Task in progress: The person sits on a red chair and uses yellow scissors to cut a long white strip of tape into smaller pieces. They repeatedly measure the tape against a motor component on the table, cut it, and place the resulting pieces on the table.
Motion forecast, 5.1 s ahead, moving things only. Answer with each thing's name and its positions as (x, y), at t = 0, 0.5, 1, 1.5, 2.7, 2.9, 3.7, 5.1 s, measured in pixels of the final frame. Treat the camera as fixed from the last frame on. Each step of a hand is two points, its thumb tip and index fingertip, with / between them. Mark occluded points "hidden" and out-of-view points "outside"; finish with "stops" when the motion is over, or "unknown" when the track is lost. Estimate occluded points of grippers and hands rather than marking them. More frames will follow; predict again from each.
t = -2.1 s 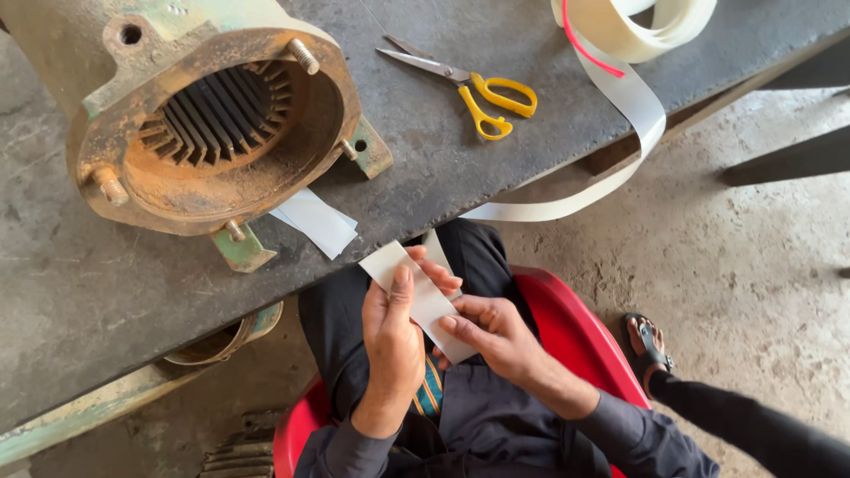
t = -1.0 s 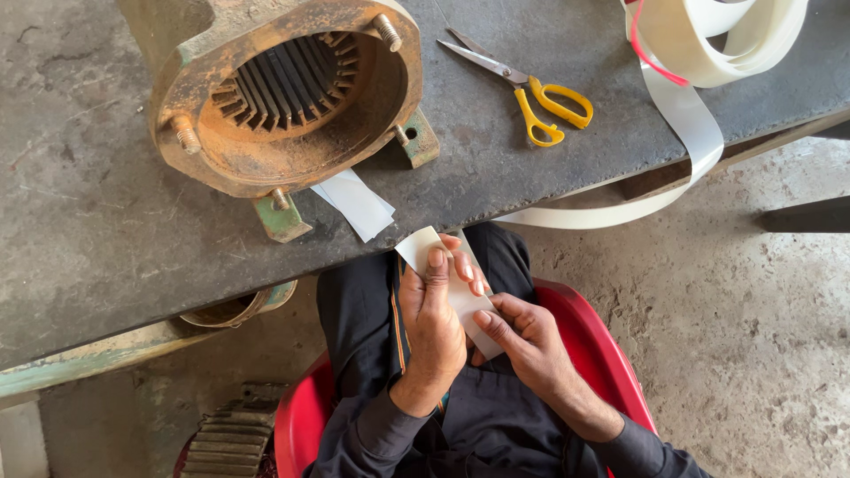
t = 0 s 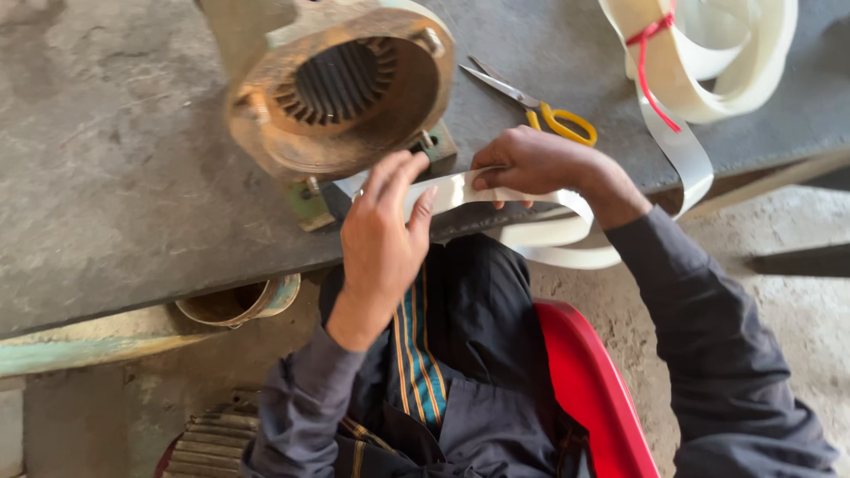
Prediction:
yellow-handled scissors: (538, 108) (538, 108) (538, 108) (538, 108) (591, 194) (494, 395) (434, 363) (437, 356)
long white tape strip from coil: (584, 259) (568, 264) (572, 272) (584, 303) (580, 327) (587, 321) (582, 310) (589, 314)
short white tape piece: (441, 194) (438, 213) (430, 235) (419, 240) (385, 290) (382, 283) (385, 318) (394, 313)
left hand: (433, 191)/(421, 156) (432, 201)/(432, 157) (427, 220)/(430, 217) (429, 223)/(426, 217) (401, 273)/(411, 255) (393, 269)/(398, 243) (397, 300)/(399, 274) (406, 296)/(406, 269)
right hand: (478, 183)/(479, 184) (453, 205)/(447, 195) (454, 227)/(457, 215) (452, 219)/(454, 197) (613, 218)/(584, 196) (508, 459)/(471, 395) (441, 429)/(418, 347) (442, 415)/(423, 344)

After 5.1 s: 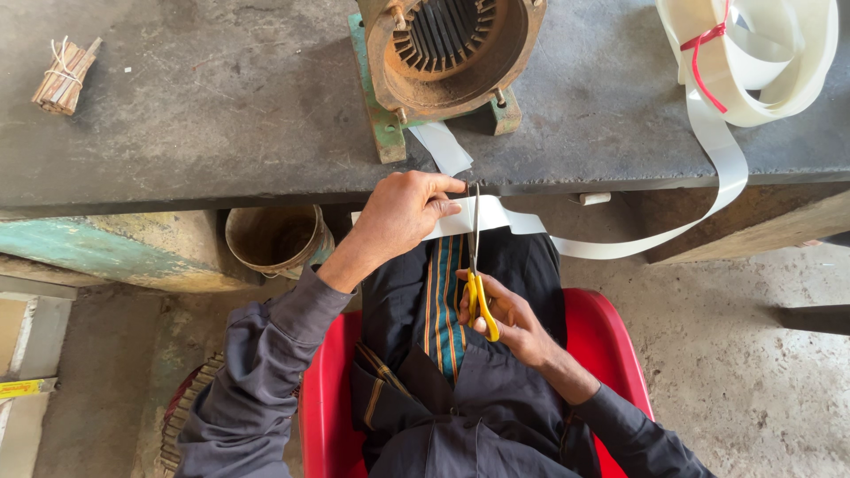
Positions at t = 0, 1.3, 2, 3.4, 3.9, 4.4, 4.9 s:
yellow-handled scissors: (474, 275) (473, 278) (470, 284) (529, 359) stops
long white tape strip from coil: (618, 250) (623, 242) (628, 240) (637, 230) (637, 230) (637, 230) (662, 226)
short white tape piece: (445, 223) (442, 223) (436, 229) (436, 243) (382, 225) (395, 246) (396, 238)
short white tape piece: hidden hidden hidden (447, 237) (508, 152) (469, 131) (475, 137)
left hand: (459, 206)/(461, 187) (462, 209)/(463, 190) (455, 213)/(459, 190) (446, 217)/(445, 209) (374, 197)/(377, 195) (387, 217)/(391, 215) (386, 212)/(389, 210)
right hand: (473, 325)/(459, 272) (469, 326)/(462, 278) (464, 326)/(457, 286) (457, 230)/(473, 235) (535, 174)/(543, 151) (477, 148)/(473, 135) (580, 240)/(566, 212)

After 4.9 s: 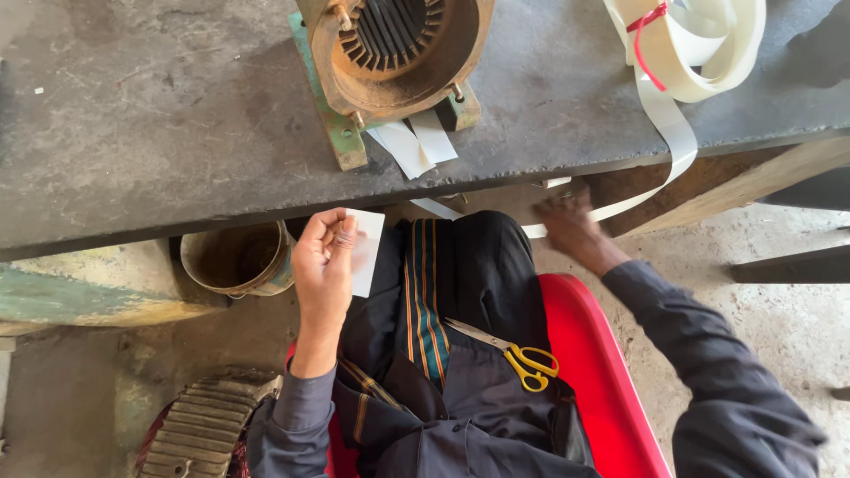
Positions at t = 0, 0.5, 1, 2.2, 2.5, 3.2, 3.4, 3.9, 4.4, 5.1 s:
long white tape strip from coil: (624, 206) (636, 195) (610, 204) (638, 230) (644, 225) (643, 224) (645, 222) (656, 231) (682, 230) (682, 240)
short white tape piece: (365, 250) (513, 272) (398, 329) (443, 229) (481, 194) (466, 174) (474, 171) (526, 151) (550, 145) (555, 142)
left hand: (351, 225)/(355, 222) (512, 260)/(506, 200) (430, 299)/(422, 290) (477, 196)/(479, 192) (493, 140)/(481, 110) (427, 117)/(486, 131) (429, 118)/(482, 128) (464, 217)/(487, 248) (476, 300)/(465, 288) (418, 307)/(407, 307)
right hand: (548, 226)/(532, 200) (551, 237)/(544, 226) (752, 114)/(756, 111) (514, 268)/(517, 175) (523, 180)/(508, 177) (526, 198)/(507, 168) (491, 235)/(499, 171) (531, 203)/(513, 191) (556, 194)/(532, 181) (559, 196)/(530, 187)

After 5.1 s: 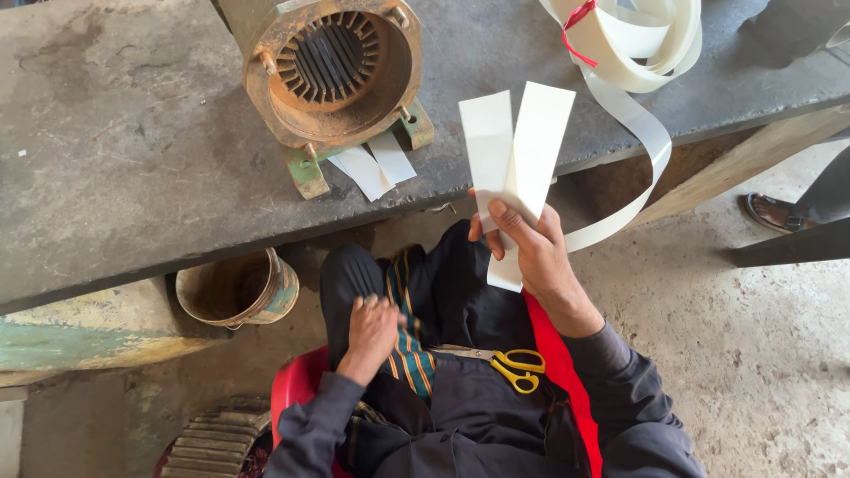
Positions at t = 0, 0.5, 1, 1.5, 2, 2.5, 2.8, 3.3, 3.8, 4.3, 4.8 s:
long white tape strip from coil: (604, 230) (593, 234) (613, 247) (606, 244) (609, 255) (612, 248) (622, 258) stops
short white tape piece: (489, 149) (435, 182) (453, 209) (444, 207) (452, 204) (460, 217) (453, 202) (456, 175) stops
left hand: (404, 319)/(393, 320) (417, 176)/(438, 170) (440, 172)/(460, 176) (431, 168)/(392, 130) (443, 181)/(456, 141) (455, 181)/(486, 175) (447, 149)/(476, 146) (451, 123)/(475, 118) stops
right hand: (496, 199)/(474, 194) (462, 225)/(440, 230) (468, 205)/(461, 201) (452, 242)/(451, 227) (458, 242)/(442, 237) (460, 248)/(442, 242) (456, 239)/(439, 245) (462, 207)/(446, 215) stops

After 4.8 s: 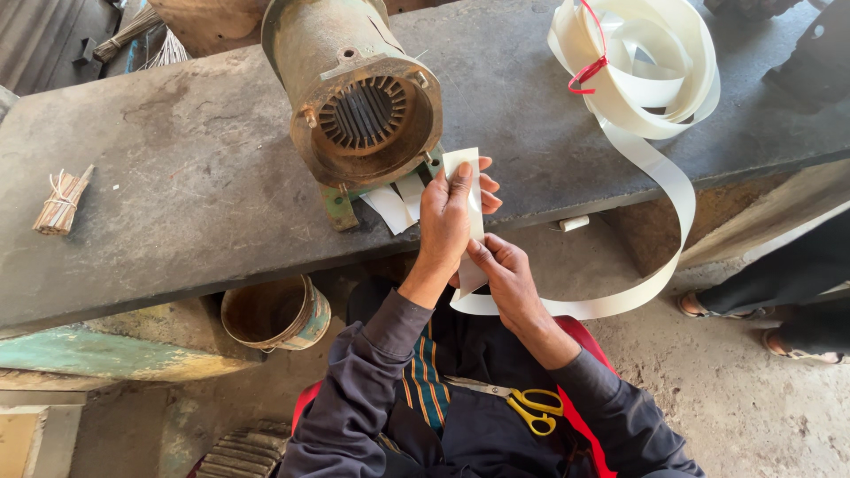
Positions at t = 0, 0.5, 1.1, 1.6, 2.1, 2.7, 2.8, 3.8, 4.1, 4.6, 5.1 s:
yellow-handled scissors: (511, 396) (511, 396) (511, 396) (511, 396) (511, 396) (505, 391) (506, 389) (485, 250) (478, 248) (494, 311) (480, 317)
long white tape strip from coil: (635, 296) (634, 294) (633, 297) (625, 276) (633, 264) (605, 246) (610, 264) (611, 288) (605, 263) (612, 279) (605, 260)
short white tape piece: (470, 214) (463, 212) (446, 214) (443, 238) (481, 260) (477, 207) (482, 201) (461, 198) (456, 199) (442, 202) (445, 201)
left hand: (464, 165)/(487, 162) (453, 163)/(477, 159) (430, 168)/(455, 165) (382, 225)/(339, 186) (485, 249)/(482, 247) (482, 194)/(477, 195) (482, 195)/(477, 194) (458, 189)/(454, 187) (454, 190)/(451, 186) (444, 190)/(442, 186) (446, 192)/(442, 189)
right hand: (473, 241)/(458, 248) (462, 251)/(453, 253) (462, 253)/(452, 252) (476, 256)/(474, 252) (495, 259)/(497, 244) (525, 406)/(511, 382) (532, 418)/(512, 385) (492, 284)/(473, 252) (485, 283)/(466, 249) (496, 364)/(491, 306) (490, 364)/(484, 312)

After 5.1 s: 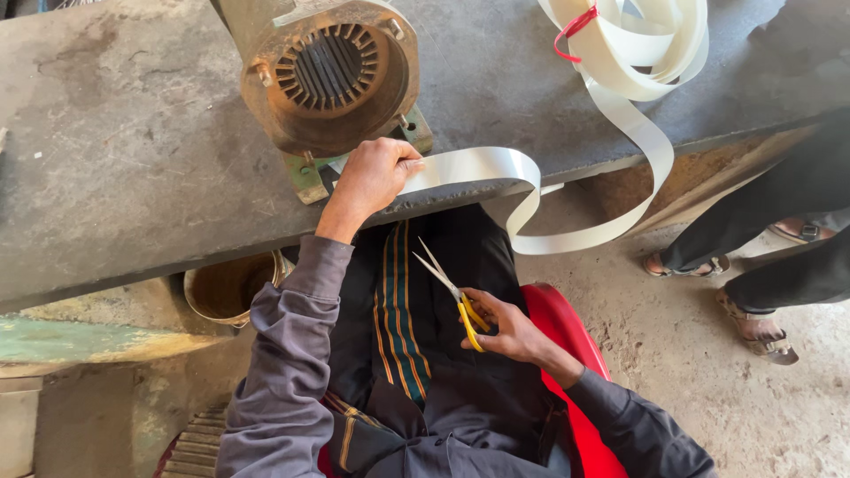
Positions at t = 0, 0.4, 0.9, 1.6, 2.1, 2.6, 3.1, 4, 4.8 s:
yellow-handled scissors: (460, 297) (461, 278) (453, 231) (451, 226) (452, 225) (452, 224) (450, 224) (449, 223) (476, 307)
short white tape piece: (422, 174) (424, 175) (427, 176) (426, 176) (426, 176) (427, 177) (424, 174) (424, 183) (336, 203)
short white tape piece: hidden hidden hidden hidden hidden hidden hidden (431, 181) (341, 196)
left hand: (423, 164)/(419, 160) (425, 165)/(421, 159) (428, 165)/(425, 160) (429, 164)/(426, 160) (429, 163)/(427, 160) (430, 163)/(427, 159) (430, 163)/(425, 158) (430, 171)/(427, 165) (327, 176)/(322, 161)
right hand: (469, 343)/(463, 290) (464, 332)/(463, 274) (459, 275)/(445, 229) (456, 267)/(444, 222) (456, 265)/(444, 222) (458, 265)/(444, 221) (454, 265)/(445, 223) (448, 262)/(445, 220) (491, 335)/(485, 306)

